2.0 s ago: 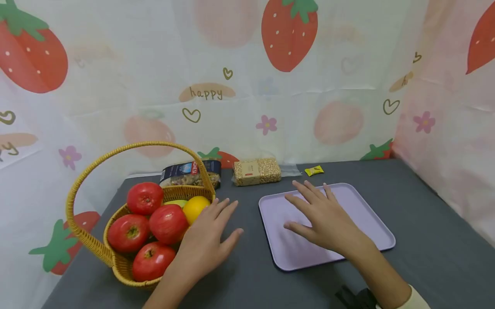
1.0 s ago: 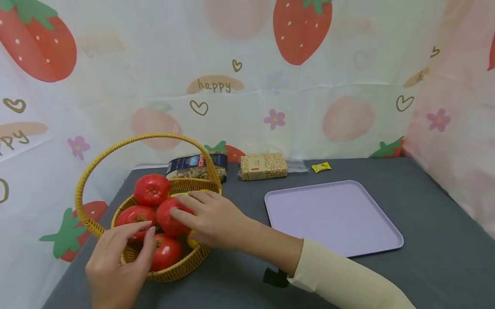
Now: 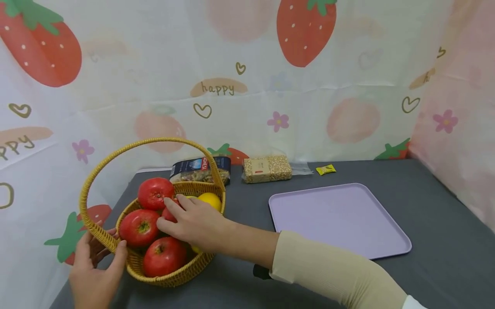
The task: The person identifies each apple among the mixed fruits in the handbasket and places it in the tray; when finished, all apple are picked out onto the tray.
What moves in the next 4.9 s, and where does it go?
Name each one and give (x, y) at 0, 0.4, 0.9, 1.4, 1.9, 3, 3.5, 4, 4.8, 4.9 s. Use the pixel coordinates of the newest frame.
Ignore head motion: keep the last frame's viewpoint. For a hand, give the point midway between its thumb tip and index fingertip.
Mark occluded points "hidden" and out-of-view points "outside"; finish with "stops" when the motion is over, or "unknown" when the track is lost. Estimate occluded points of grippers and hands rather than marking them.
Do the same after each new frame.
red apple: (171, 215) (177, 219) (190, 210) (206, 203) (234, 192) (289, 199) stops
right hand: (173, 223) (175, 223) (183, 209) (200, 199) (228, 189) (282, 198) (246, 197) (165, 191) (155, 191) (153, 192)

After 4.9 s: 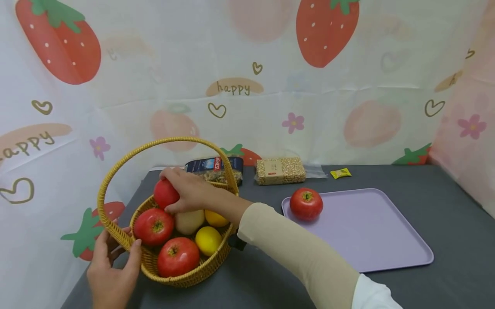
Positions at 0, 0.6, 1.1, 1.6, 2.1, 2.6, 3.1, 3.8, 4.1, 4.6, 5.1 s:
red apple: (168, 193) (177, 196) (190, 200) (203, 204) (219, 206) (247, 205) (287, 195) (336, 182) (343, 189) (338, 201) (342, 203)
right hand: (167, 191) (177, 193) (188, 197) (202, 199) (218, 202) (243, 200) (281, 191) (327, 179) (332, 185) (326, 198) (273, 204)

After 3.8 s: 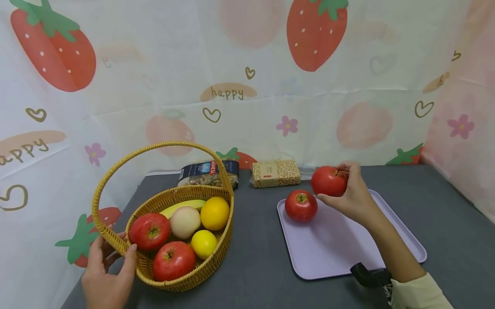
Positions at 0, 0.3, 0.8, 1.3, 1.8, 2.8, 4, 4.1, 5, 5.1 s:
red apple: (329, 183) (336, 189) (332, 201) (335, 203) stops
red apple: (174, 262) (174, 262) (174, 262) (174, 262) (174, 262) (168, 262) (191, 238) (194, 236) (242, 213) (249, 209)
right hand: (321, 180) (326, 186) (321, 199) (268, 206) (188, 243) (171, 259) (190, 237) (194, 235) (239, 211) (247, 209)

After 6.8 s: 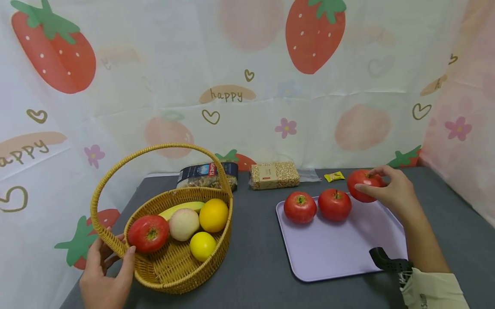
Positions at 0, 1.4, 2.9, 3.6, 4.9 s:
red apple: (364, 185) (364, 198) stops
red apple: (148, 233) (148, 233) (147, 233) (167, 232) (206, 225)
right hand: (350, 178) (216, 215) (149, 228) (164, 228) (207, 221)

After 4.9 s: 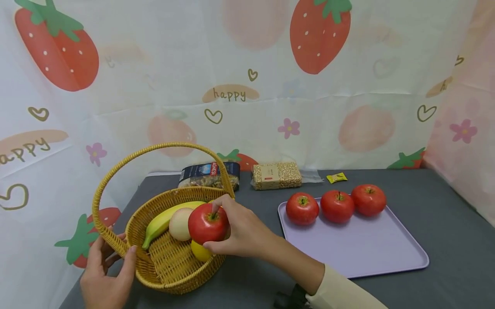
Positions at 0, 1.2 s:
red apple: (208, 225) (299, 225)
right hand: (209, 221) (293, 225)

